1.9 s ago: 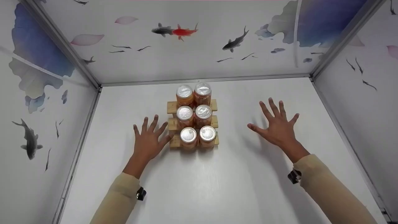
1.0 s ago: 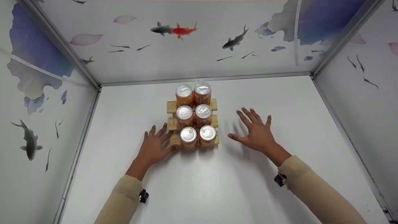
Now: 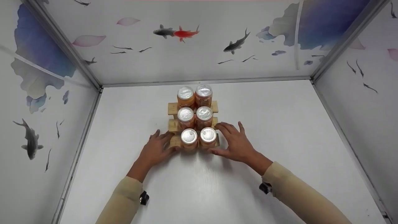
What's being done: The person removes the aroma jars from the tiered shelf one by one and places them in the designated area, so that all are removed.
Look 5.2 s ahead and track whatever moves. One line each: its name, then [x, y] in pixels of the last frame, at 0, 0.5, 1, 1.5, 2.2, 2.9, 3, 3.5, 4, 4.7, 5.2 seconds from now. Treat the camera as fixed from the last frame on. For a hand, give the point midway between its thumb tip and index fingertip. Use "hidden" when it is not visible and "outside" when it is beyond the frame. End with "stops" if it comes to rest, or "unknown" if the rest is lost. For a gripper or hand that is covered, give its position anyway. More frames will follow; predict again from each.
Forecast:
orange aroma jar with silver lid: [208, 138] [208, 138] [208, 137] [208, 137] [209, 137] [219, 136] [221, 135] [233, 129] [236, 124] [238, 122] [238, 121]
right hand: [215, 138] [211, 139] [210, 139] [210, 138] [210, 138] [220, 136] [223, 135] [234, 130] [238, 124] [240, 121] [241, 119]

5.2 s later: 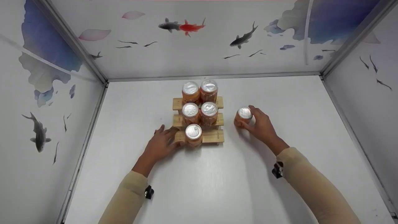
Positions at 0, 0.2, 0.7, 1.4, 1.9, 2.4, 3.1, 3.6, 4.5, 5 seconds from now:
right hand: [247, 115] [247, 115] [248, 114] [241, 115] [232, 122] [224, 130] [215, 135] [206, 137] [197, 134] [196, 134]

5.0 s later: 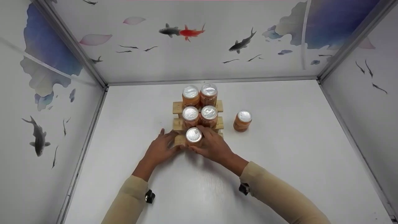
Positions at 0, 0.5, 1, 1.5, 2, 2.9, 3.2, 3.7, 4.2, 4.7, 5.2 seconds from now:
orange aroma jar with silver lid: [194, 138] [200, 138] [215, 138] [230, 133] [243, 131] [257, 128] [259, 125] [260, 120] stops
right hand: [196, 138] [203, 139] [217, 138] [233, 133] [245, 131] [259, 128] [261, 125] [261, 121] stops

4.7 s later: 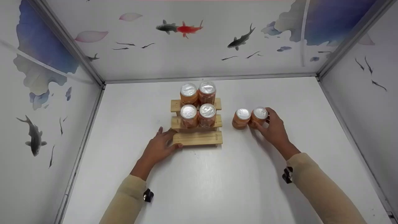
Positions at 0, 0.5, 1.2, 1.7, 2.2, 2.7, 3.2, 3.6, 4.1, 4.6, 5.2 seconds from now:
reddish-orange aroma jar with silver lid: [207, 115] [207, 115] [207, 115] [207, 115] [207, 115] [207, 115] [207, 114] [208, 115] [212, 117] [222, 117] [235, 116]
right hand: [260, 117] [260, 116] [248, 112] [230, 113] [219, 115] [212, 115] [210, 114] [210, 114] [214, 116] [224, 116] [238, 115]

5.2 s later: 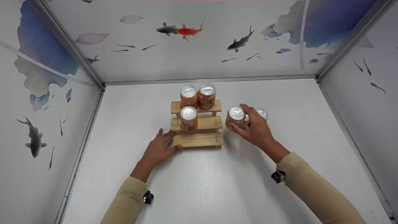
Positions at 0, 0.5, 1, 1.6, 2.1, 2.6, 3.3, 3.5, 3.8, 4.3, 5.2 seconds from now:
reddish-orange aroma jar with silver lid: [235, 118] [247, 115] [260, 111] [273, 107] [280, 106] [282, 108] [276, 117] [275, 119] [275, 118] [274, 119] hidden
right hand: [238, 116] [250, 113] [262, 109] [276, 105] [283, 104] [285, 106] [278, 117] [278, 118] [277, 117] [277, 117] [260, 108]

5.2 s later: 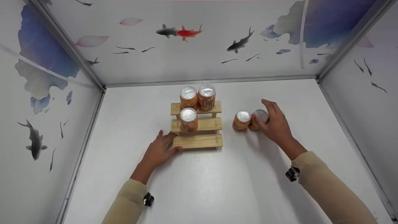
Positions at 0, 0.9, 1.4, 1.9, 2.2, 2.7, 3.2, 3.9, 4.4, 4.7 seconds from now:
right hand: [260, 109] [228, 111] [218, 113] [210, 116] [205, 117] [197, 119] [194, 119] stops

